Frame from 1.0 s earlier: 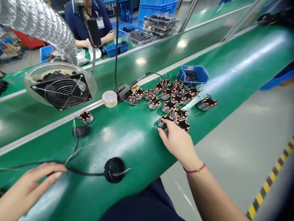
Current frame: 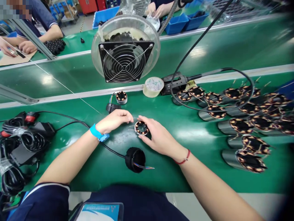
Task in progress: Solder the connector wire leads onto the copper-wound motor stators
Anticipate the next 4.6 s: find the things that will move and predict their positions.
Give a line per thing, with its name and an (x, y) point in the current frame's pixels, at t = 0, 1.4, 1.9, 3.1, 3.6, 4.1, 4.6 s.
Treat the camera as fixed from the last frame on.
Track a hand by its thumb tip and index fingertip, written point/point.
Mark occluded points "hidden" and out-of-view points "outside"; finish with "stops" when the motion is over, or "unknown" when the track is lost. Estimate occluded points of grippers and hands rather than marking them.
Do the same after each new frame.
copper-wound motor stator: (142, 128) (148, 122) (148, 122) (148, 122) (148, 122) (148, 122) (146, 121)
soldering iron: (186, 80) (186, 80) (186, 80) (186, 80) (215, 75) (254, 68) (158, 133)
thin solder wire: (131, 118) (129, 126) (144, 154) (143, 139) (136, 126) (134, 115) (135, 116)
black round motor cap with cable and wire leads: (135, 160) (135, 160) (138, 161) (140, 150) (132, 139) (129, 127) (130, 130)
left hand: (134, 119)/(134, 123) (132, 125)/(134, 131) (140, 157)/(141, 157) (145, 141)/(146, 145) (137, 127)/(135, 131) (135, 118)/(133, 121) (135, 118)/(134, 122)
right hand: (141, 135)/(138, 117) (149, 129)/(147, 108) (156, 164)/(151, 160) (148, 140)/(148, 143) unknown

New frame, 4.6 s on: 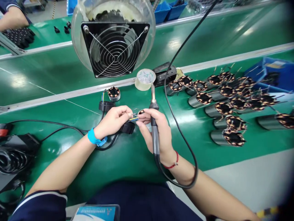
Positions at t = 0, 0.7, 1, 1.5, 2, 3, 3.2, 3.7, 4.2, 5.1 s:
soldering iron: (155, 126) (157, 126) (158, 124) (174, 134) (174, 135) (172, 137) (172, 133) (153, 120) (153, 121) (163, 131)
thin solder wire: (132, 112) (133, 115) (135, 118) (133, 111) (133, 111) (133, 110) (133, 110) (132, 110) (133, 111) (131, 116)
black round motor cap with cable and wire leads: (128, 127) (128, 132) (128, 134) (127, 124) (128, 123) (128, 122) (128, 122) (127, 122) (128, 123) (124, 125)
left hand: (133, 114)/(131, 119) (133, 118)/(132, 124) (136, 123)/(135, 127) (131, 112)/(131, 116) (130, 111)/(131, 116) (130, 110)/(131, 115) (130, 111)/(131, 115) (131, 111)/(131, 115) (132, 113)/(131, 114) (130, 117)/(130, 121)
right hand: (138, 122)/(142, 110) (139, 125)/(145, 111) (140, 120)/(144, 108) (160, 129)/(159, 120) (157, 129)/(156, 122) (155, 130)/(157, 124) (156, 129)/(158, 119) (142, 117)/(140, 102) (139, 118)/(141, 104) (148, 126)/(150, 112)

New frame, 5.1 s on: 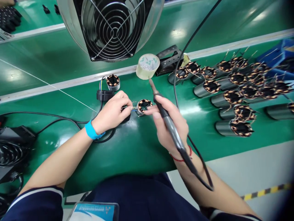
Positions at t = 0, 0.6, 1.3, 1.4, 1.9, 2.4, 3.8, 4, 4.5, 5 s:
soldering iron: (168, 120) (184, 138) (183, 139) (184, 140) (177, 133) (157, 114) (154, 114) (152, 107) (176, 140) (177, 142)
right hand: (151, 116)/(153, 99) (162, 131)/(163, 124) (161, 131)/(161, 125) (163, 130)/(163, 125) (156, 125)/(161, 112) (144, 114)/(144, 97) (142, 114)/(142, 98) (141, 107)/(142, 91) (158, 131)/(162, 122) (159, 132)/(160, 126)

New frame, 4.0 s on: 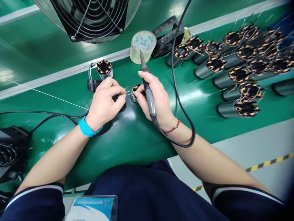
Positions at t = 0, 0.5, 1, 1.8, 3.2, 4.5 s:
soldering iron: (148, 92) (176, 125) (177, 128) (177, 126) (138, 92) (152, 94)
thin solder wire: (126, 93) (128, 95) (127, 95) (128, 95) (40, 96) (40, 96)
black round motor cap with cable and wire leads: (120, 104) (120, 103) (120, 102) (120, 102) (118, 99) (125, 110)
left hand: (123, 94)/(126, 98) (124, 95)/(126, 99) (124, 96)/(127, 99) (124, 96)/(128, 99) (115, 104)/(115, 95) (134, 97)/(130, 104)
right hand: (137, 94)/(136, 75) (156, 118)/(159, 107) (156, 119)/(157, 112) (159, 119)/(159, 112) (130, 98)/(125, 82) (142, 98)/(135, 81)

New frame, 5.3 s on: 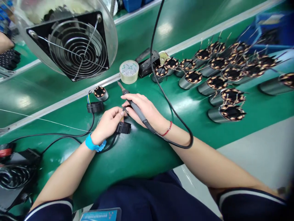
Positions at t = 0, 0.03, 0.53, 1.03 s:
copper-wound motor stator: (128, 111) (129, 109) (128, 109) (114, 108)
soldering iron: (136, 109) (138, 107) (213, 21) (164, 48)
black round motor cap with cable and wire leads: (124, 128) (123, 127) (118, 122) (104, 113)
left hand: (125, 111)/(123, 119) (123, 111)/(122, 117) (118, 109)/(119, 113) (104, 103)/(107, 106)
right hand: (129, 107)/(122, 98) (131, 106)/(124, 97) (208, 15)/(199, 24) (160, 49)/(157, 49)

